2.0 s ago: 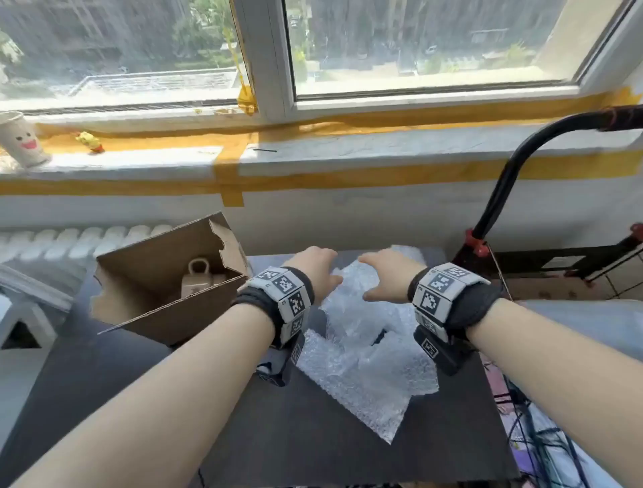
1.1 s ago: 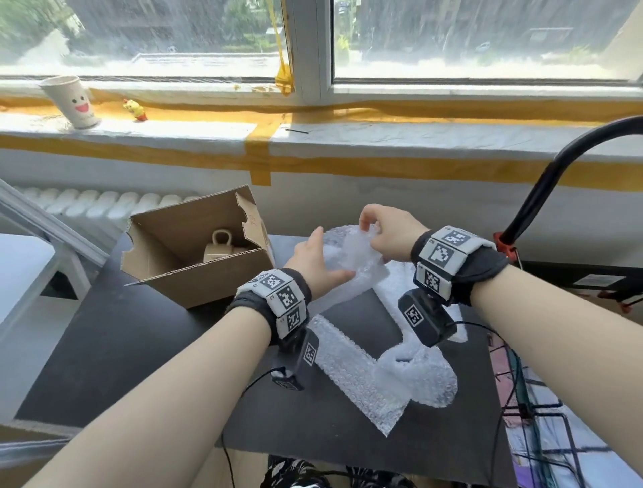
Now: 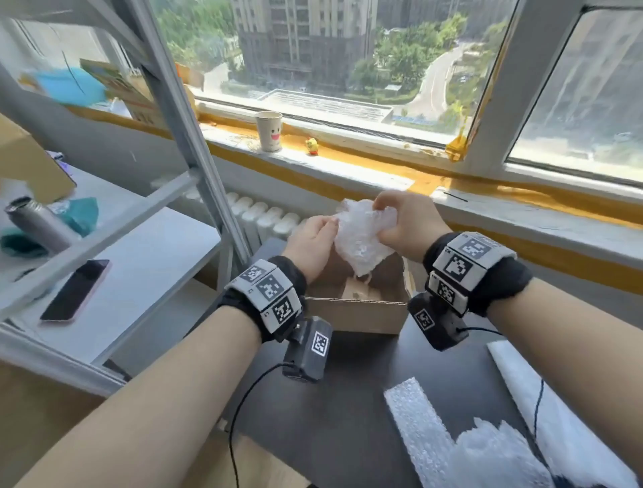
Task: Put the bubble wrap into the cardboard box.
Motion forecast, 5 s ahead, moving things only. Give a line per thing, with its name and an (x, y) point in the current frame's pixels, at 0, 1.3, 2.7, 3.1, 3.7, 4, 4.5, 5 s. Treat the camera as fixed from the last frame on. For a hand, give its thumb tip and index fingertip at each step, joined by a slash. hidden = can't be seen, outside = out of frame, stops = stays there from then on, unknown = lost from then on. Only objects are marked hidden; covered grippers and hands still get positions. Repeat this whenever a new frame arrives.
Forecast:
open cardboard box: (360, 297) (346, 296) (351, 297) (347, 288) (348, 278) (351, 284) stops
crumpled bubble wrap piece: (362, 234) (323, 293) stops
rounded bubble wrap piece: (497, 458) (497, 458) (497, 458) (497, 458) (497, 458) (497, 458) (497, 458) (408, 400)
left hand: (333, 218)/(337, 221) (316, 313)/(306, 274) (316, 317)/(305, 272) (316, 312)/(303, 270) (318, 303)/(312, 270) (330, 295)/(332, 274) (394, 399)/(390, 398) (387, 429)/(382, 408)
right hand: (384, 224)/(369, 206) (334, 286)/(321, 278) unknown

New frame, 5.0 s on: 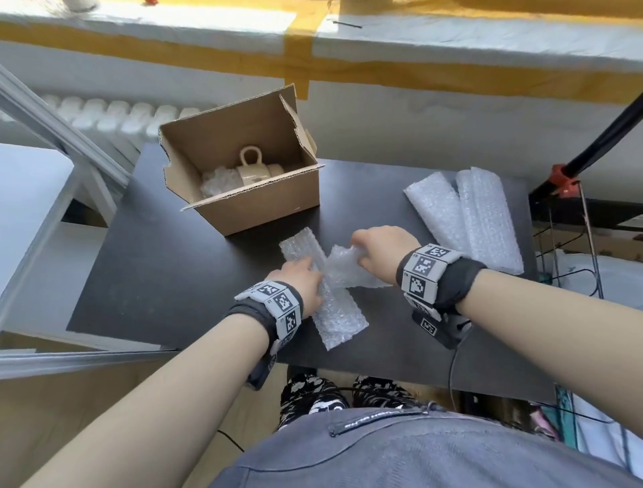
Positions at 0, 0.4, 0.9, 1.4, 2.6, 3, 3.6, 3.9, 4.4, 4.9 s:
open cardboard box: (243, 166) (243, 166) (243, 166) (231, 171) (265, 203) (264, 204) (242, 163) (241, 166) (244, 170) (244, 170)
rounded bubble wrap piece: (354, 268) (354, 216) (266, 167) (228, 133) hidden hidden (289, 167) stops
bubble wrap strip: (327, 294) (327, 294) (327, 294) (327, 294) (327, 294) (327, 294) (327, 294) (327, 294) (327, 294) (316, 270)
left hand: (323, 295)/(317, 280) (328, 211)/(327, 195) (247, 132)/(249, 146) (228, 204)/(239, 206) (243, 253)/(263, 232) (242, 256)/(262, 231) (227, 218)/(248, 185) (238, 213)/(252, 172) (276, 263)/(290, 237) (298, 272)/(252, 226)
right hand: (361, 249)/(351, 239) (367, 200)/(348, 186) (250, 151)/(264, 128) (233, 134)/(233, 134) (287, 204)/(295, 202) (280, 200)/(286, 195) (297, 176)/(278, 178) (316, 197)/(308, 199) (318, 272)/(339, 246) (333, 265)/(327, 254)

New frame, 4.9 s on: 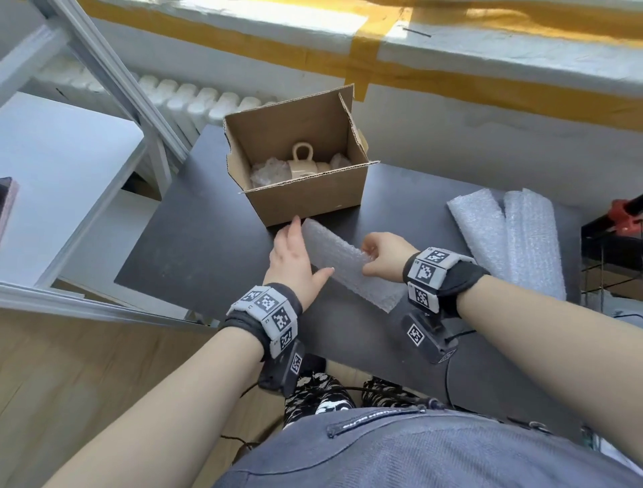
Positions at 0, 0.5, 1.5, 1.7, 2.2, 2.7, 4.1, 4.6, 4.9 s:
open cardboard box: (299, 159) (299, 159) (299, 159) (289, 157) (284, 157) (294, 154) (296, 159) (295, 153) (294, 152)
bubble wrap strip: (350, 265) (329, 232) (280, 146) (284, 147) (267, 157) (283, 159) (283, 167) (285, 159) (289, 160)
left hand: (332, 264)/(296, 213) (305, 222)/(293, 214) (261, 149)/(270, 135) (298, 165)/(286, 176) (313, 185)/(295, 181) (322, 184)/(289, 185) (332, 221)/(296, 197) (324, 207)/(300, 189) (325, 208)/(298, 192)
right hand: (366, 263)/(362, 252) (367, 236)/(378, 232) (319, 115)/(319, 110) (322, 129)/(328, 126) (302, 146)/(304, 142) (327, 173)/(324, 165) (328, 175)/(325, 163) (324, 165)/(321, 166) (318, 164)/(321, 168)

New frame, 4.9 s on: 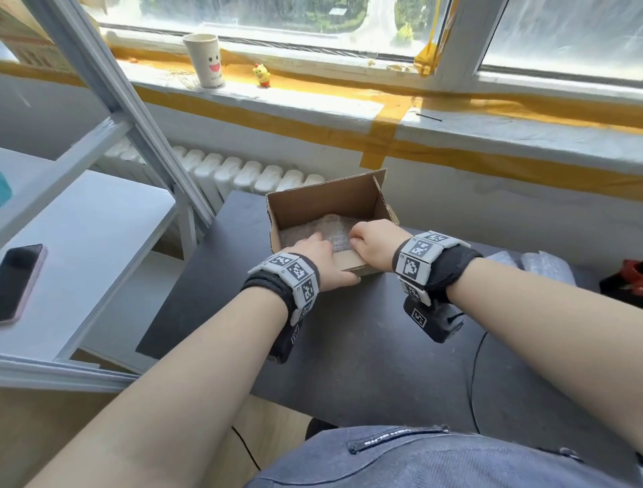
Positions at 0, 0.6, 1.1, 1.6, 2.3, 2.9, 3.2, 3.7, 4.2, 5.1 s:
bubble wrap strip: (548, 268) (548, 268) (548, 268) (552, 286) (506, 246) (366, 185) (330, 201) (342, 223) (326, 227) (325, 234)
left hand: (360, 277)/(329, 259) (425, 234)/(418, 213) (499, 296)/(494, 282) (520, 315)/(511, 300) (496, 251)/(516, 212) (341, 186)/(319, 190) (298, 204)/(291, 191) (306, 222)/(306, 208) (365, 262)/(330, 232) (354, 286)/(330, 251)
right hand: (352, 235)/(352, 237) (457, 238)/(435, 236) (553, 315)/(553, 293) (560, 323)/(564, 315) (571, 257)/(549, 239) (423, 168)/(413, 157) (386, 188)/(373, 166) (382, 210)/(373, 193) (362, 207)/(352, 193) (349, 240)/(351, 231)

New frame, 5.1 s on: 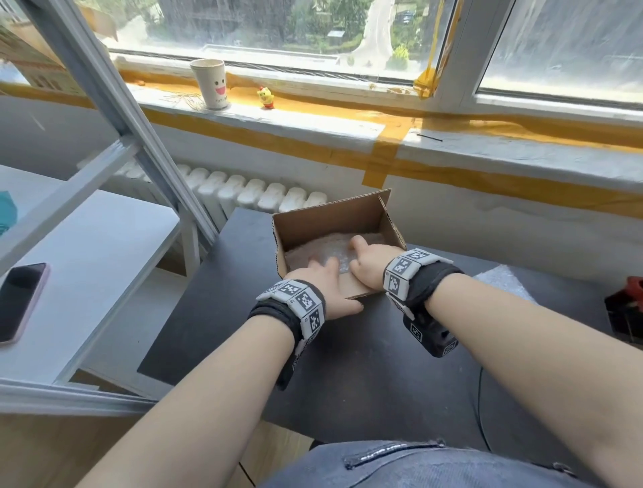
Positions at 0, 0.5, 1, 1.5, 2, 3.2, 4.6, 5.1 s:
bubble wrap strip: (330, 252) (330, 254) (337, 252) (328, 250) (328, 249) (338, 248) (346, 255) (346, 255)
left hand: (360, 306)/(335, 269) (358, 312)/(334, 275) (356, 310)/(333, 272) (357, 312)/(331, 270) (365, 312)/(334, 271) (367, 291)/(338, 264) (525, 302)/(521, 290) (512, 306)/(506, 297)
right hand: (354, 259)/(355, 249) (356, 264)/(354, 245) (363, 270)/(363, 268) (354, 261)/(348, 232) (347, 259)/(344, 232) (373, 247)/(354, 238) (583, 316)/(573, 307) (529, 350)/(548, 328)

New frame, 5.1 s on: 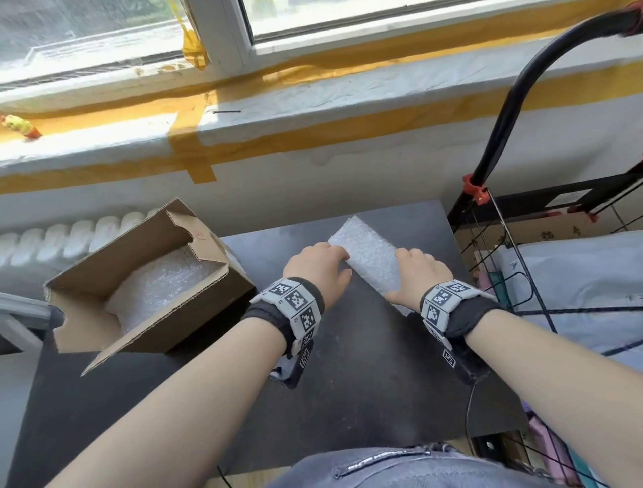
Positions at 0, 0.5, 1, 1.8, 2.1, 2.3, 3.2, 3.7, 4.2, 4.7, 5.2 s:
bubble wrap strip: (372, 259) (375, 254) (346, 235) (96, 280) (69, 297) (87, 310) (89, 316) (115, 300) (119, 299) (123, 303) (132, 306)
left hand: (346, 265)/(346, 255) (346, 263)/(344, 246) (307, 220)/(314, 200) (51, 284)/(4, 281) (23, 319)/(4, 295) (56, 320)/(59, 302) (178, 311)/(160, 295) (197, 335)/(161, 301) (197, 340)/(163, 303) (201, 346)/(165, 302) (191, 331)/(154, 308)
right hand: (385, 292)/(399, 262) (412, 246)/(408, 247) (391, 211)/(372, 198) (165, 203)/(178, 188) (145, 230)/(139, 233) (158, 250)/(139, 227) (154, 283)/(153, 257) (183, 286)/(174, 264) (190, 286)/(170, 257) (193, 295)/(183, 273) (195, 298)/(185, 273)

